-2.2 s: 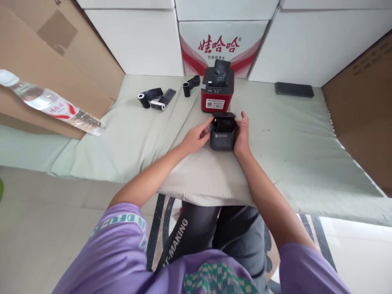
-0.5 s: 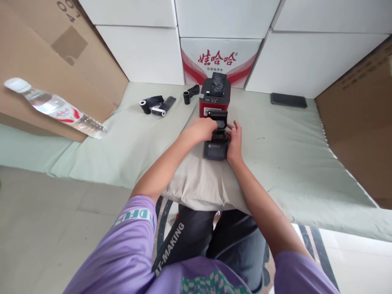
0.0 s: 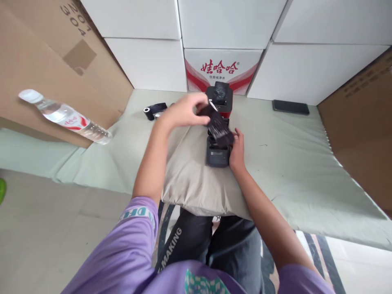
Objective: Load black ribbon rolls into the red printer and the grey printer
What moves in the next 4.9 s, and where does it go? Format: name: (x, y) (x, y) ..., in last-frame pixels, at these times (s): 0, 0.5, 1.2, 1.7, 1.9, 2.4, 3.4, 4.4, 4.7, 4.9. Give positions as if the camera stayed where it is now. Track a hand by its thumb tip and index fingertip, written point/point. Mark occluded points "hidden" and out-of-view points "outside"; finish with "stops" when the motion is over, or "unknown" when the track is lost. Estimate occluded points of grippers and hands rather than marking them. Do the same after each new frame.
black ribbon roll: (209, 110) (161, 102) (166, 106) (165, 103) (172, 104) hidden hidden (175, 111) stops
black ribbon roll: (189, 105) (189, 105) (189, 105) (189, 105) (189, 105) (189, 104) (202, 94) (220, 134) (221, 140) (221, 140)
left hand: (206, 119)/(202, 113) (169, 102)/(164, 104) (172, 93)/(168, 106) (170, 103)/(166, 103) (176, 108)/(174, 105) (188, 109)/(189, 101) (199, 81)/(196, 82) (227, 137)/(232, 133) (226, 143)/(232, 134) (224, 144)/(233, 137)

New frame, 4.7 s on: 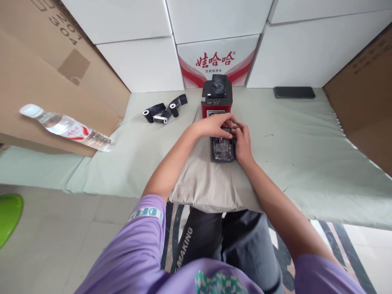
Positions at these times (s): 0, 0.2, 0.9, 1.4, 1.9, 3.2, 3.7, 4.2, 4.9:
small grey printer: (223, 147) (223, 147) (223, 148) (223, 147) (224, 147) (224, 146) (223, 146) (241, 129) (246, 108)
left hand: (230, 137)/(236, 126) (228, 138)/(236, 130) (221, 139)/(225, 136) (228, 132)/(225, 132) (225, 142)/(223, 145) (218, 140)/(221, 134) (208, 122)/(214, 127) stops
right hand: (237, 127)/(235, 123) (236, 127)/(234, 124) (236, 128)/(234, 123) (236, 126)/(234, 123) (236, 125)/(232, 115) (225, 134)/(226, 124) (224, 152)/(233, 133) (227, 135)/(261, 114) (236, 109)/(264, 97)

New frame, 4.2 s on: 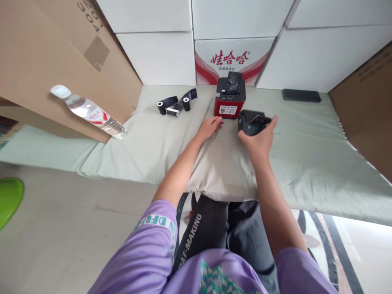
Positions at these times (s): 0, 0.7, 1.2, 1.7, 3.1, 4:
small grey printer: (252, 125) (257, 107) (260, 108) stops
red printer with black lid: (230, 97) (230, 97) (230, 98) (230, 97) (232, 129) (232, 129)
left hand: (222, 117)/(224, 125) (222, 117)/(223, 124) (225, 117)/(213, 99) unknown
right hand: (238, 130)/(272, 113) (247, 107)/(274, 98) (228, 104)/(246, 89) (222, 109)/(243, 87) (256, 119)/(248, 113) (258, 117)/(250, 115)

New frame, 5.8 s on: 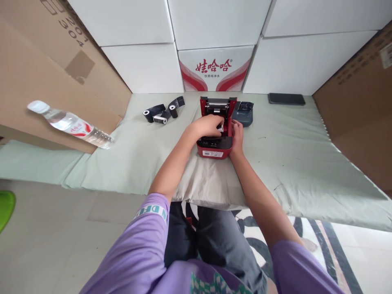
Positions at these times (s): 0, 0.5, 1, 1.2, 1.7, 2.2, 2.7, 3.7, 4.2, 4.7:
black ribbon roll: (173, 111) (173, 111) hidden hidden hidden hidden (171, 110) (220, 125) (223, 127) (220, 129)
black ribbon roll: (219, 127) (171, 86) (175, 92) (177, 94) (179, 108) stops
left hand: (217, 134)/(222, 130) (176, 66)/(173, 85) unknown

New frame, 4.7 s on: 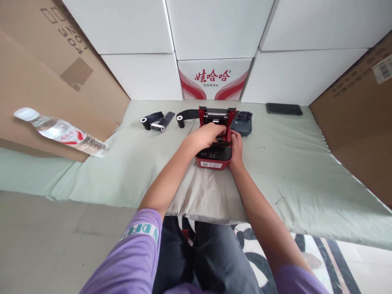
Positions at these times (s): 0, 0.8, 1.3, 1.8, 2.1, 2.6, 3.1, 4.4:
left hand: (218, 141)/(225, 140) (211, 149)/(213, 148) (210, 140)/(214, 145) (210, 138)/(214, 143) (209, 135)/(212, 140) (210, 135)/(212, 138) (215, 127)/(215, 133) (199, 142)/(208, 127)
right hand: (232, 133)/(229, 131) (236, 129)/(233, 120) (231, 131)/(232, 118) (234, 133)/(231, 123) (233, 135)/(232, 129) (230, 139)/(231, 131) (228, 142)/(230, 123) (228, 142)/(230, 123)

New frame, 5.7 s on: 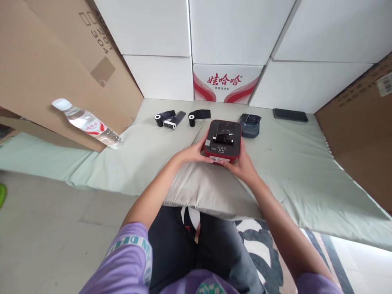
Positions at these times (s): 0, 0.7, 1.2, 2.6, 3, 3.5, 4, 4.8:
small grey printer: (250, 126) (250, 126) (250, 126) hidden (220, 147) (218, 150) stops
red printer with black lid: (223, 143) (226, 115) stops
left hand: (213, 163)/(210, 125) (224, 128)/(216, 102) (219, 126)/(212, 103) (210, 129)/(214, 123) (214, 134)/(217, 130) (214, 136)/(217, 136) (209, 141)/(214, 136) (208, 144)/(216, 137)
right hand: (219, 163)/(237, 131) (221, 127)/(234, 105) (236, 117)/(245, 104) unknown

